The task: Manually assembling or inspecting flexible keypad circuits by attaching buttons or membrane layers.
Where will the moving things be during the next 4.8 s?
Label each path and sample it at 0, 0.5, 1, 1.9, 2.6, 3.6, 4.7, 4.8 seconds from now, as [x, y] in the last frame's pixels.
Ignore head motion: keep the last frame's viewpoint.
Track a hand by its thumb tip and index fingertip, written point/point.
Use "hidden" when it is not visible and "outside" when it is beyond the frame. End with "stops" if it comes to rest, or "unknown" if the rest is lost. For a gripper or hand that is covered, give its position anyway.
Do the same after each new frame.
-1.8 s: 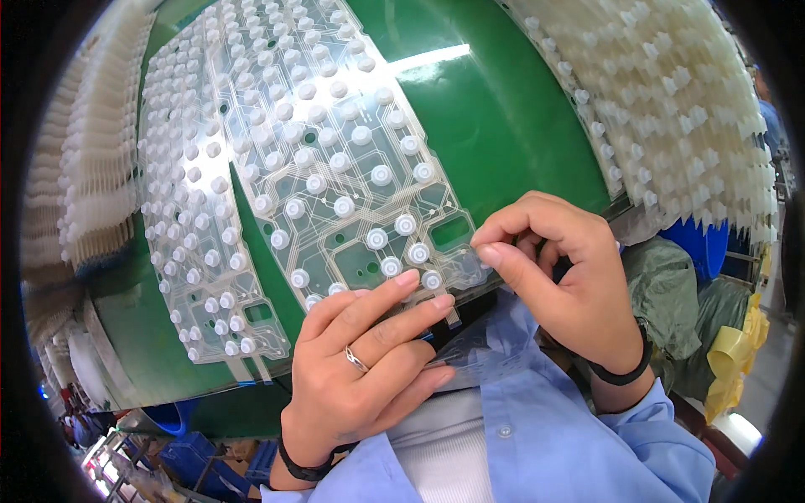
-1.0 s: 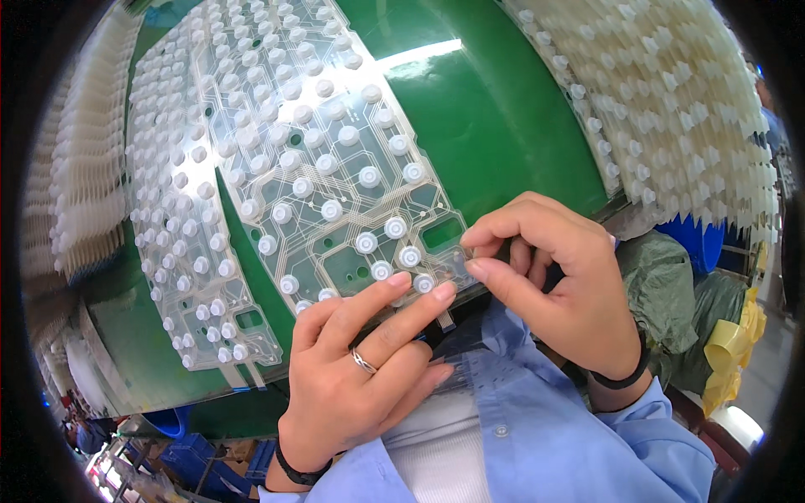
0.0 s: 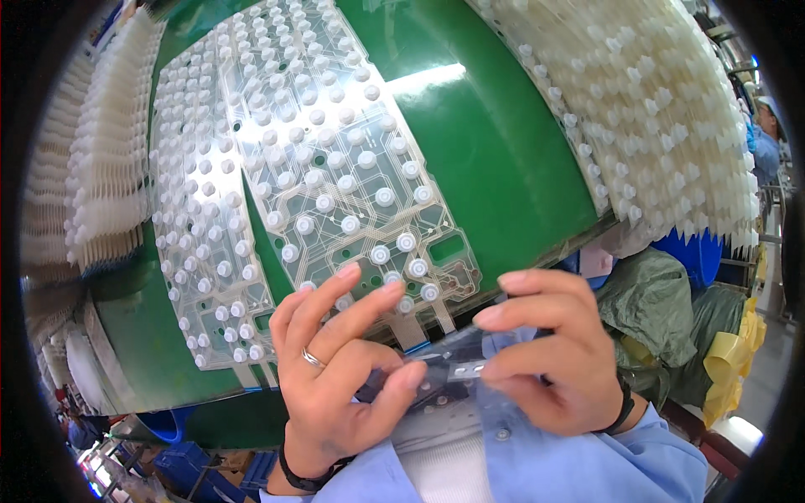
transparent sticker backing sheet: [447, 375] [451, 368] [455, 365] hidden [426, 413] [425, 389] [422, 382] [423, 382]
left hand: [411, 366]/[380, 373] [426, 375]/[393, 379] [429, 378]/[393, 381] unknown
right hand: [491, 369]/[496, 354] [472, 228]/[474, 218] [473, 230]/[475, 224] [471, 234]/[473, 224] [418, 402]/[412, 388] [442, 296]/[431, 287] [415, 280]/[410, 280] [416, 280]/[409, 280]

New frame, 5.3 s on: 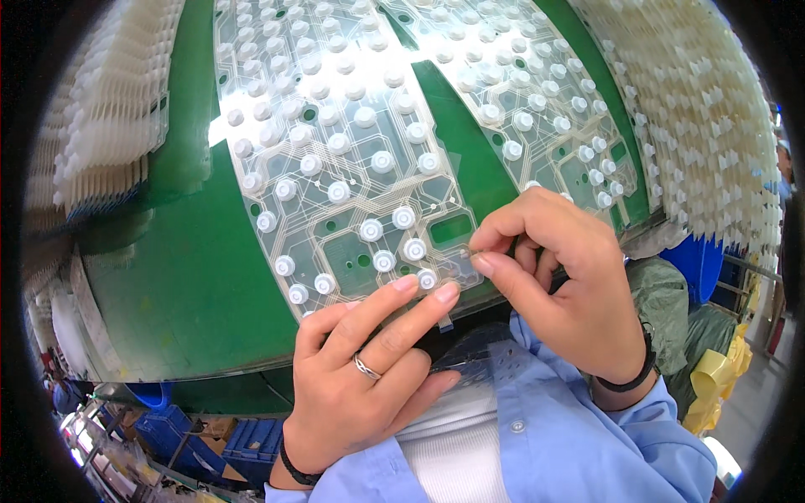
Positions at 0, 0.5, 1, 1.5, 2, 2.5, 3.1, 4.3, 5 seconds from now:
transparent sticker backing sheet: [478, 358] [473, 366] [473, 357] [474, 351] [473, 353] [478, 353] [471, 360] [461, 361] [475, 362]
left hand: [451, 377]/[402, 378] [448, 380]/[399, 379] [443, 371]/[398, 375] [448, 374]/[400, 375] [446, 373]/[399, 377] [449, 375]/[405, 373] [451, 384]/[406, 372] [430, 390]/[365, 374] [439, 387]/[383, 386]
right hand: [492, 260]/[487, 246] [504, 255]/[487, 238] [520, 269]/[516, 255] [489, 248]/[485, 243] [489, 246]/[485, 242] [490, 255]/[485, 238] [484, 321]/[494, 231] [559, 295]/[562, 277] [496, 222]/[499, 215]

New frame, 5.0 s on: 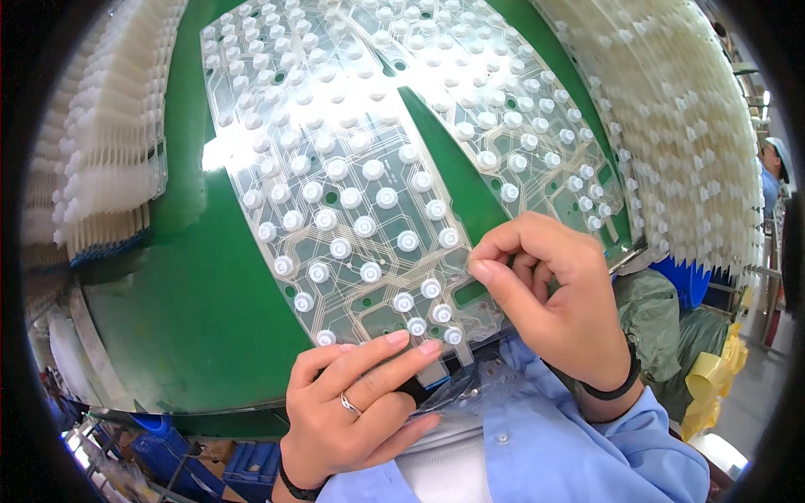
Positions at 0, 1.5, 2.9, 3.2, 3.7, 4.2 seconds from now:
clear keypad membrane with white domes: [509, 116] [493, 95] [381, 169] [587, 66] hidden hidden
clear keypad membrane with white domes: [337, 176] [337, 176] [365, 169] [616, 70] hidden hidden
transparent sticker backing sheet: [468, 392] [446, 408] [497, 413] [411, 420] [356, 381] [325, 403]
left hand: [436, 415]/[386, 417] [408, 421]/[367, 425] [444, 424]/[460, 392] [340, 470]/[354, 436] [296, 406]/[296, 378] [293, 412]/[285, 394]
right hand: [484, 269]/[487, 263] [547, 303]/[549, 231] [515, 299]/[507, 255] [722, 297]/[740, 228] unknown

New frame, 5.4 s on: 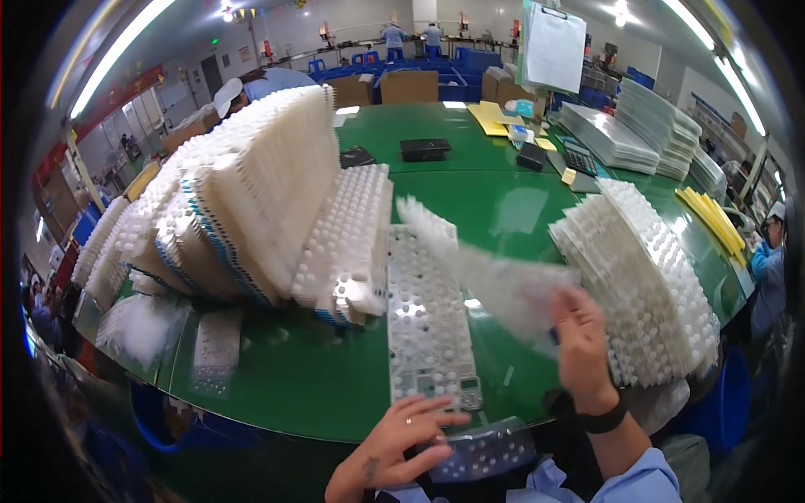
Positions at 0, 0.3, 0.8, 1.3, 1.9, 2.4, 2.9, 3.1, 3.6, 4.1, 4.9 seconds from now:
transparent sticker backing sheet: [481, 453] [468, 442] [530, 445] [506, 454] [522, 457] [567, 443] [577, 439] [559, 448] stops
clear keypad membrane with white domes: [497, 279] [508, 310] [486, 318] stops
clear keypad membrane with white domes: [497, 279] [507, 311] [593, 269] [543, 312] [545, 326] stops
left hand: [447, 458]/[436, 452] [439, 445]/[429, 441] [502, 453]/[491, 447] [473, 456]/[470, 447] [515, 454]/[506, 447] [547, 452]/[532, 444] [556, 446]/[545, 434] [539, 455]/[528, 444] [533, 462]/[524, 448] [533, 463]/[525, 449] [538, 457]/[529, 445]
right hand: [542, 307]/[524, 295] [514, 398]/[503, 378] [622, 362]/[613, 336] [543, 426]/[540, 394] [544, 451]/[541, 443] [582, 443]/[585, 429] [605, 412]/[608, 403] [596, 401]/[597, 394] [583, 387]/[583, 384] [584, 386]/[586, 383] [584, 387]/[587, 378]

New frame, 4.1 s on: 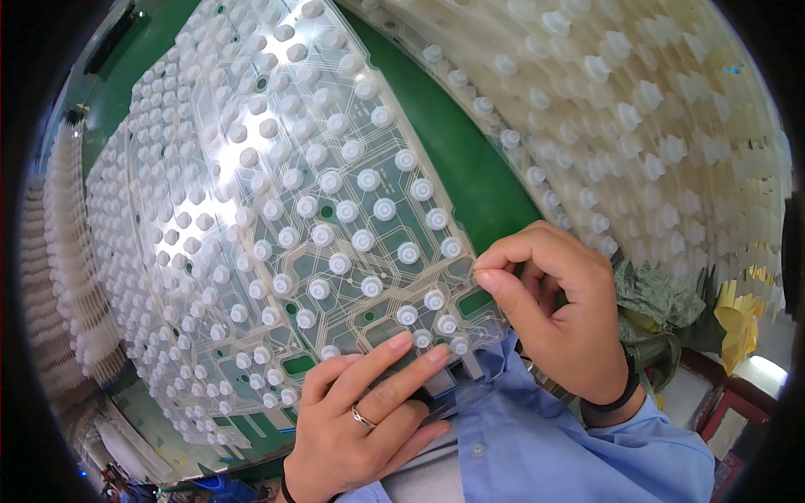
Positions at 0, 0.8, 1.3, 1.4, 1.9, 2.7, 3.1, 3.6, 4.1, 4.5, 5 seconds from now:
transparent sticker backing sheet: [468, 402] [468, 401] [476, 402] [484, 400] [490, 368] [467, 415] [472, 395] [463, 389] [461, 390] [462, 389] [446, 401]
left hand: [436, 427]/[408, 423] [438, 422]/[407, 421] [447, 425]/[413, 418] [454, 419]/[417, 413] [460, 378]/[431, 374] [469, 432]/[453, 429] [432, 416]/[402, 412] [427, 421]/[394, 418] [425, 421]/[393, 420] [425, 421]/[395, 420] [423, 417]/[391, 412]
right hand: [488, 273]/[491, 268] [488, 271]/[489, 255] [518, 311]/[517, 282] [507, 296]/[505, 264] [495, 255]/[498, 252] [481, 409]/[472, 395] [522, 291]/[519, 284] [489, 275]/[487, 273] [488, 276]/[485, 273] [485, 276]/[485, 272] [499, 285]/[502, 240]

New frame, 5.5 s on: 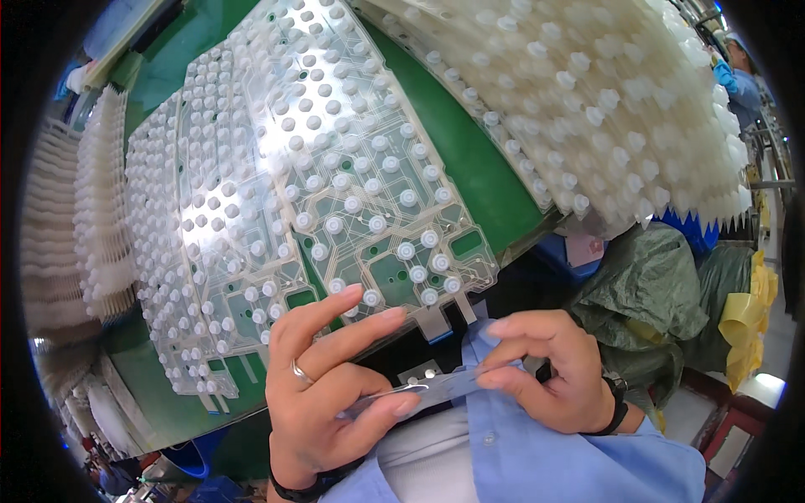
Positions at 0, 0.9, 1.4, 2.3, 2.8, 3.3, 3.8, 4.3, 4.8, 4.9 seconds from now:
transparent sticker backing sheet: [434, 387] [484, 347] [482, 347] [482, 344] [483, 344] [472, 362] [492, 332] [486, 361] [484, 355] [484, 352]
left hand: [410, 396]/[369, 392] [453, 368]/[427, 362] [451, 372]/[423, 366] [450, 371]/[425, 363] [451, 369]/[427, 364] [446, 381]/[414, 374] [476, 340]/[447, 331] [489, 378]/[458, 369] [480, 393]/[459, 385] [469, 394]/[444, 385]
right hand: [482, 388]/[484, 348] [504, 257]/[501, 251] [495, 258]/[493, 255] [498, 264]/[492, 251] [496, 247]/[499, 195] [517, 276]/[517, 255] [504, 246]/[510, 241] [521, 319]/[523, 317] [495, 349]/[494, 340] [508, 318]/[510, 308]

